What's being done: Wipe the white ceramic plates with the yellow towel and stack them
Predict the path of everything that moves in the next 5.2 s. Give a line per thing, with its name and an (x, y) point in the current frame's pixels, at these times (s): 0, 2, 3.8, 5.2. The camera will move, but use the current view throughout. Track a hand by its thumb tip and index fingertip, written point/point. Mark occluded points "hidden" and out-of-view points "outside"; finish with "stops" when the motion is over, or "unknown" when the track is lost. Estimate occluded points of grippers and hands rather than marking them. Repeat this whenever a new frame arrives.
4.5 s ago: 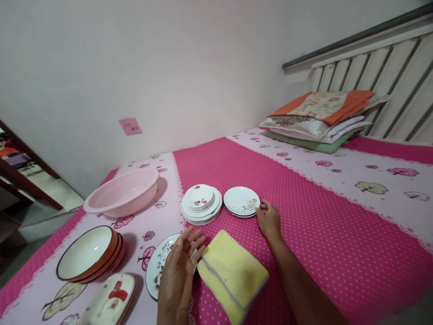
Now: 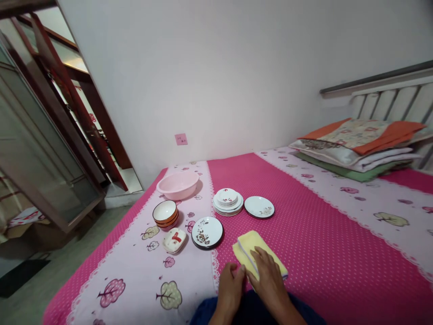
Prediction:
yellow towel: (258, 254) (244, 262) (247, 266) (263, 258)
left hand: (243, 265)/(241, 269) (207, 276)/(206, 281) (199, 268)/(196, 269) (239, 255)/(237, 257)
right hand: (252, 264)/(251, 252) (273, 279)/(267, 280) (226, 306)/(219, 302) (250, 268)/(242, 252)

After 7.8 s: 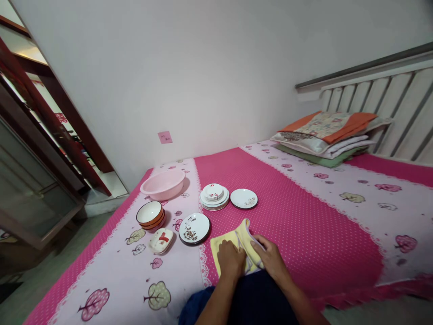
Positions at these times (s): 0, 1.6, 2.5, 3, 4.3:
right hand: (250, 241)/(247, 240) (226, 248)/(223, 247) (223, 257)/(217, 250) (227, 254)/(222, 258) (226, 254)/(219, 248)

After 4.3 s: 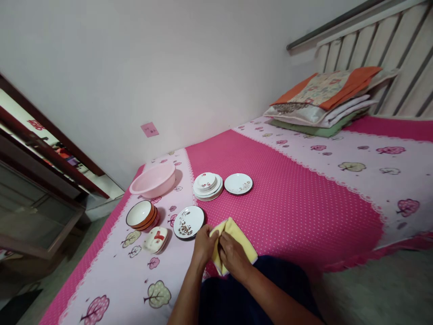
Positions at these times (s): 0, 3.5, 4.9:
yellow towel: (232, 245) (224, 243) (220, 237)
left hand: (221, 230)/(214, 236) (222, 272)/(227, 269) (227, 253)/(231, 249)

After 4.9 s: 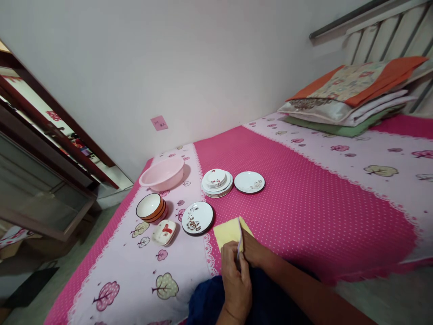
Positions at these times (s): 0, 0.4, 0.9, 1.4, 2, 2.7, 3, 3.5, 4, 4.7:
yellow towel: (231, 236) (231, 235) (239, 243) (239, 242) (239, 241) (238, 233) stops
left hand: (239, 253)/(243, 248) (242, 255)/(246, 253) (234, 238)/(235, 228) (243, 261)/(241, 240) (243, 277)/(242, 275) (236, 248)/(236, 258) (232, 248)/(238, 262) (233, 250)/(239, 256) (254, 251)/(256, 258) (253, 247)/(257, 254)

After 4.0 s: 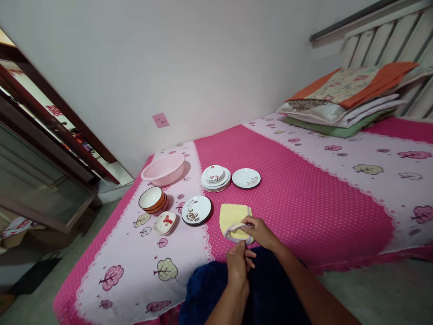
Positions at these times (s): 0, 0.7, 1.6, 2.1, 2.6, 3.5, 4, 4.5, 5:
left hand: (247, 237)/(249, 244) (247, 236)/(250, 242) (250, 244)/(248, 248) (251, 243)/(249, 247) (246, 238)/(249, 246) (248, 240)/(248, 249) (229, 236)/(229, 245) (225, 235)/(224, 240) (236, 232)/(239, 239)
right hand: (241, 226)/(240, 228) (248, 219)/(243, 220) (245, 209)/(245, 207) (254, 222)/(248, 216) (250, 238)/(246, 242) (245, 225)/(237, 217) (242, 230)/(237, 216) stops

